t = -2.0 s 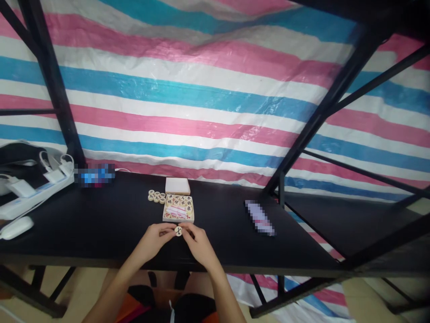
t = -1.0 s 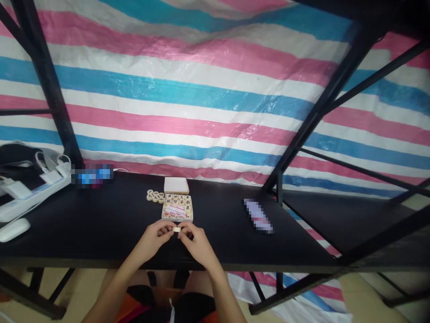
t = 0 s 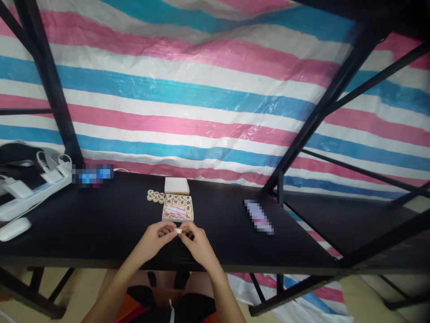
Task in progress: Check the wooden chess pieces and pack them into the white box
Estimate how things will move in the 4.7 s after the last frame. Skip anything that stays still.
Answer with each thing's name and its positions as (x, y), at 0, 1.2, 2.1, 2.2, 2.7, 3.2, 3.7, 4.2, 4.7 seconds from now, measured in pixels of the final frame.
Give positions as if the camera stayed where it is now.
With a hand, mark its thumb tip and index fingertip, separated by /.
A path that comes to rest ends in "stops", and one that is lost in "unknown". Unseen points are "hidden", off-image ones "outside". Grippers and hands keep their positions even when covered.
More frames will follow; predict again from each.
round wooden chess piece: (179, 231) (184, 209) hidden hidden hidden hidden hidden hidden hidden
round wooden chess piece: (150, 198) (150, 198) (146, 203) (146, 205) (180, 228) (179, 228) (177, 225) (178, 228) (177, 228)
left hand: (176, 232)/(177, 230) (172, 230)/(176, 223) (146, 205)/(147, 203) (147, 208)/(147, 207) (177, 233)/(184, 223) (178, 230)/(181, 225) (178, 229)/(181, 224) (174, 230)/(178, 226) (178, 231)/(178, 225)
right hand: (181, 234)/(179, 233) (184, 210)/(182, 205) (195, 219)/(192, 216) (195, 219)/(191, 217) (180, 229)/(176, 225) (182, 226)/(178, 224) (181, 230)/(177, 222) (182, 232)/(178, 228) (181, 230)/(178, 224)

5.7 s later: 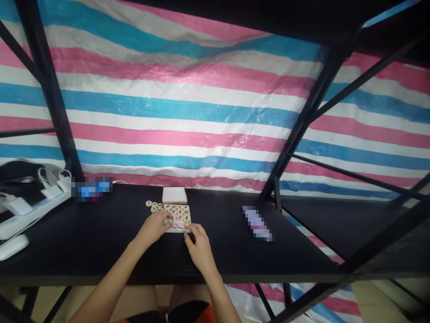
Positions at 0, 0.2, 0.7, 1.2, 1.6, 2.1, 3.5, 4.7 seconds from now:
round wooden chess piece: (148, 204) (148, 204) (149, 204) (141, 220) (174, 239) stops
left hand: (169, 223)/(172, 220) (171, 221)/(174, 220) (151, 205)/(155, 201) (142, 224)/(143, 223) (174, 243)/(178, 230) (173, 240)/(178, 234) stops
right hand: (188, 234)/(183, 229) (188, 234)/(183, 228) (187, 234)/(182, 229) (186, 235)/(181, 230) (179, 241)/(174, 237) (179, 240)/(177, 242) (180, 244)/(176, 241) (179, 239)/(175, 242)

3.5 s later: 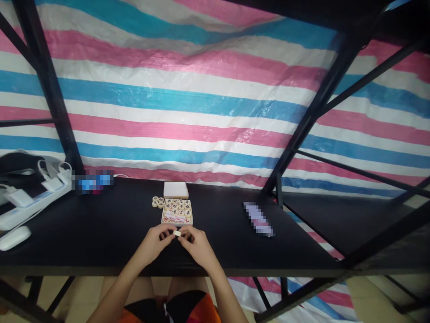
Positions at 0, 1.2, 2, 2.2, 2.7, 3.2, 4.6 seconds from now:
round wooden chess piece: (177, 233) (178, 232) (178, 231) (170, 223) (166, 211) hidden hidden
round wooden chess piece: (155, 205) (155, 205) (155, 205) (155, 205) (155, 205) (155, 205) (173, 239)
left hand: (173, 235)/(177, 232) (175, 234)/(179, 231) (177, 233)/(178, 236) (172, 224)/(171, 222) (167, 215)/(167, 210) (166, 216)/(169, 210) (171, 242)/(173, 242)
right hand: (181, 238)/(178, 235) (181, 232)/(177, 236) (180, 233)/(177, 235) (183, 231)/(179, 228) (183, 232)/(179, 229) (186, 230)/(182, 225) (181, 236)/(178, 233)

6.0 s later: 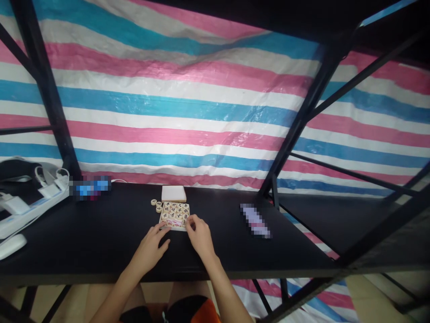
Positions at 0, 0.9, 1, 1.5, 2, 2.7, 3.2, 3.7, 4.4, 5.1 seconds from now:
round wooden chess piece: (159, 210) (159, 210) (159, 210) (159, 210) (156, 212) (171, 231) (176, 233) (173, 232) (171, 225) hidden
left hand: (166, 240)/(172, 229) (167, 240)/(173, 232) (166, 238)/(172, 229) (154, 213)/(160, 208) (153, 215)/(158, 212) (172, 233)/(172, 227) (173, 239)/(174, 234) (172, 233)/(172, 231) (168, 229)/(169, 223) (173, 237)/(178, 226)
right hand: (189, 222)/(187, 224) (181, 230)/(180, 223) (183, 228)/(182, 221) (186, 231)/(183, 232) (182, 237)/(178, 240) (174, 238)/(171, 230) (175, 239)/(177, 234) (177, 237)/(179, 236) (176, 239)/(170, 230) (180, 237)/(176, 221)

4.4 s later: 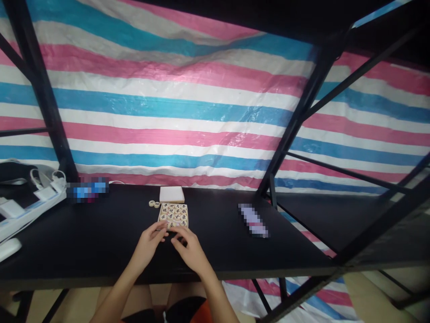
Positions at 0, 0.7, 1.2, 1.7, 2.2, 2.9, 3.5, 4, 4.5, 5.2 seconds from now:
round wooden chess piece: (151, 204) (151, 204) (151, 204) (151, 204) (154, 238) (170, 239) (171, 238) (169, 240) (170, 236) (171, 235)
left hand: (166, 229)/(168, 224) (171, 238)/(176, 227) (172, 238)/(176, 228) (149, 206)/(154, 201) (153, 240)/(158, 237) (170, 241)/(172, 236) (170, 241)/(171, 238) (167, 242)/(170, 242) (168, 238)/(171, 235) (170, 237)/(173, 241)
right hand: (174, 240)/(168, 231) (178, 238)/(174, 221) (178, 237)/(173, 222) (177, 237)/(173, 229) (178, 235)/(174, 233) (174, 238)/(171, 234) (174, 238)/(170, 236) (175, 244)/(171, 240) (173, 239)/(170, 234) (173, 237)/(169, 239)

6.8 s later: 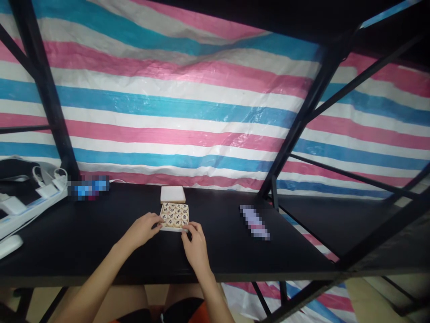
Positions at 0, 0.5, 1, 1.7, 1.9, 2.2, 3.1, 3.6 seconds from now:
white box lid with printed top: (173, 195) (173, 195) (173, 195) (160, 196) (157, 197) (155, 194) (173, 197) (176, 204)
left hand: (159, 226)/(164, 225) (159, 226)/(162, 219) (157, 221)/(161, 216) unknown
right hand: (185, 231)/(181, 228) (186, 230)/(183, 227) (185, 226)/(184, 223) (186, 212)/(182, 208) (186, 211)/(181, 210) (188, 206)/(184, 205) (190, 185)/(183, 187) (185, 202)/(184, 200)

